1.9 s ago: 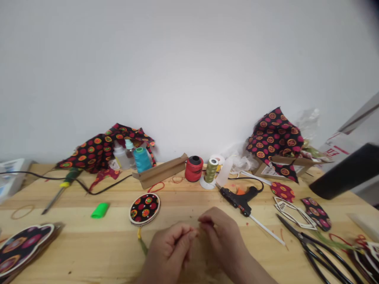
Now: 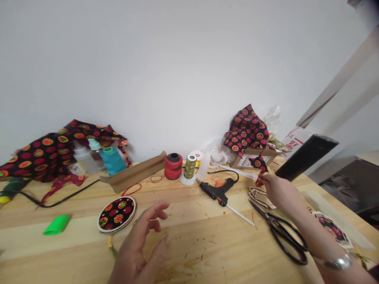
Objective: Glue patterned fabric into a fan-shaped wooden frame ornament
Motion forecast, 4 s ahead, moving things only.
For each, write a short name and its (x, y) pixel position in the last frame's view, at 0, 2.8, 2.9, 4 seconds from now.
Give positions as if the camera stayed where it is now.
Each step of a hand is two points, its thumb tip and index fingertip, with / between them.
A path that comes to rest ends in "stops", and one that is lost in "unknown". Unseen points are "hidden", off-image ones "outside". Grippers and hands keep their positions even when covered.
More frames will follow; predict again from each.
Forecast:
round red patterned fabric piece: (261, 178) (152, 253) (160, 216) (172, 195)
fan-shaped black patterned fabric piece: hidden hidden (270, 186) (166, 249)
left hand: (164, 230)/(162, 206) (152, 248)/(154, 244) (156, 212)/(161, 205) (157, 240)/(156, 244)

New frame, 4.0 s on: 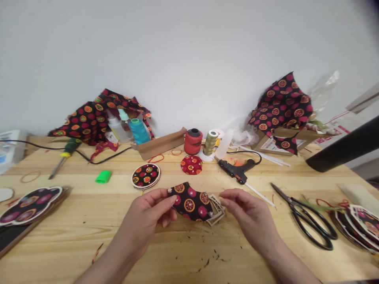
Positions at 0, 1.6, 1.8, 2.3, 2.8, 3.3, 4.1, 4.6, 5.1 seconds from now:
fan-shaped black patterned fabric piece: (191, 202) (186, 196) (181, 193) (226, 202) (229, 197) (221, 196) (197, 217) stops
fan-shaped wooden lattice frame: (212, 210) (212, 210) (212, 210) (212, 210) (212, 210) (190, 219) (190, 230) (202, 234) (232, 211)
plain fan-shaped wooden outline frame: (205, 211) (205, 211) (205, 211) (205, 211) (205, 211) (189, 219) (189, 227) (195, 226) (172, 186)
left hand: (180, 197)/(178, 201) (176, 195)/(170, 201) (171, 191)/(164, 196) (170, 228)/(173, 213) (169, 216)/(172, 199) (176, 223)/(183, 190) (176, 231)/(177, 194) (184, 230)/(182, 194) (170, 193)/(165, 177)
right hand: (222, 199)/(219, 199) (205, 229)/(207, 243) (223, 279)/outside (237, 207)/(232, 205) (241, 204)/(235, 202) (235, 205)/(228, 202) (207, 241)/(210, 198) (214, 243)/(209, 203) (233, 226)/(232, 200)

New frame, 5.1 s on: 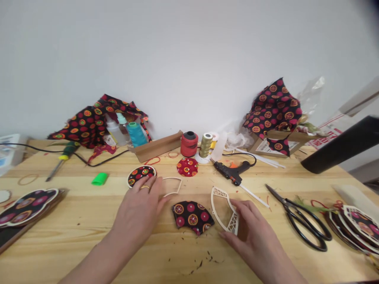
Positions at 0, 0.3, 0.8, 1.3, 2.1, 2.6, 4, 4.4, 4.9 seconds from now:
fan-shaped black patterned fabric piece: (192, 217) (192, 217) (192, 217) (192, 217) (190, 223) (189, 225) (188, 228) (188, 231) (179, 211)
fan-shaped wooden lattice frame: (224, 211) (224, 206) (224, 211) (225, 218) (186, 225) (184, 226) (186, 231) (186, 233) (175, 211)
left hand: (165, 194)/(161, 178) (182, 224)/(186, 196) (169, 240)/(171, 208) (171, 234)/(169, 202) (177, 239)/(172, 203) (175, 224)/(170, 200) (179, 229)/(179, 218) (178, 229)/(178, 219) (168, 213)/(172, 204)
right hand: (226, 227)/(226, 201) (228, 220)/(230, 199) (233, 205)/(211, 199) (236, 226)/(225, 193) (200, 235)/(191, 215) (198, 237)/(193, 213) (212, 218)/(212, 221) (212, 216)/(215, 228) (200, 273)/(199, 271)

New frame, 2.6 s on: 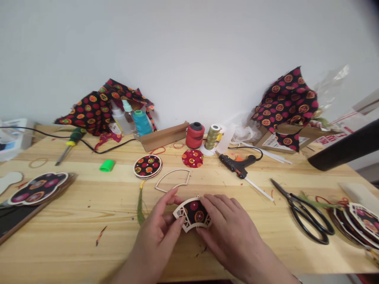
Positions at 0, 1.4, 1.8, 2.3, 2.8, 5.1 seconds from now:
fan-shaped black patterned fabric piece: (195, 213) (194, 216) (194, 218) (186, 199) (205, 202) (205, 202)
fan-shaped wooden lattice frame: (193, 214) (193, 217) (193, 218) (183, 198) (207, 207) (210, 197)
left hand: (181, 211)/(176, 189) (186, 216)/(185, 206) (185, 216)/(184, 207) (175, 201)/(178, 193) (179, 210)/(183, 201) unknown
right hand: (204, 225)/(199, 202) (219, 207)/(218, 211) (220, 206)/(221, 217) (207, 257)/(206, 255) (220, 202)/(219, 209) (227, 196)/(224, 202)

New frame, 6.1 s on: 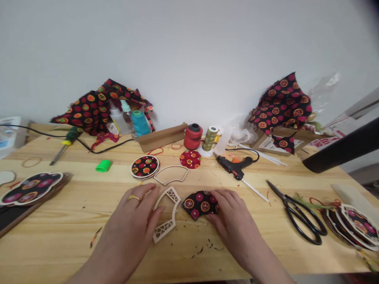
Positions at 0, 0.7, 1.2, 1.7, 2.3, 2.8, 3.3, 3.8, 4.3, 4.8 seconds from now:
black hot glue gun: (233, 167) (230, 166) (233, 173) (237, 176) (227, 188) (242, 180) (253, 165) (274, 155) (272, 156) (271, 156)
red thread spool: (193, 136) (193, 136) (193, 136) (193, 136) (193, 136) (193, 136) (193, 136) (196, 133) (191, 135) (182, 135)
folded brown cardboard strip: (162, 137) (162, 137) (162, 137) (162, 137) (162, 137) (162, 137) (162, 137) (162, 137) (147, 138) (133, 137)
left hand: (161, 204)/(164, 189) (185, 212)/(185, 183) (185, 211)/(182, 183) (186, 212)/(183, 185) (188, 211)/(183, 187) (185, 213)/(183, 188) (179, 194)/(176, 168) (199, 139)/(196, 115) (189, 133)/(187, 111) (183, 133)/(183, 109)
right hand: (210, 212)/(208, 193) (242, 170)/(226, 157) (243, 175)/(231, 154) (232, 190)/(227, 162) (225, 196)/(223, 193) (235, 195)/(228, 187) (246, 178)/(239, 174) (263, 161)/(258, 159) (261, 161)/(258, 159) (259, 162)/(255, 160)

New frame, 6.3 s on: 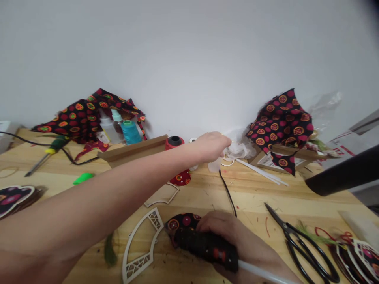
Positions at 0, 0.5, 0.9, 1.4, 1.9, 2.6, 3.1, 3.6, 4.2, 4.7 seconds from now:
black hot glue gun: (206, 247) (206, 248) (249, 224) (251, 221) (227, 229) (207, 238) (205, 240) (202, 240) (205, 237) (211, 231)
translucent white plastic bottle: (216, 161) (206, 160) (207, 156) stops
left hand: (226, 156)/(226, 149) (213, 155)/(221, 140) (180, 135)/(184, 115) (154, 228)/(157, 214) outside (185, 282)/(188, 256) (185, 276)/(190, 256) (188, 276)/(191, 256) (183, 275)/(189, 256) (184, 274)/(189, 251)
right hand: (217, 265)/(197, 241) (218, 264)/(198, 245) (232, 231)/(223, 218) (234, 228)/(225, 213) (217, 244)/(212, 233) (196, 247)/(205, 244) (193, 249)/(200, 245) (190, 248)/(199, 246) (193, 244)/(206, 244) (201, 237)/(217, 242)

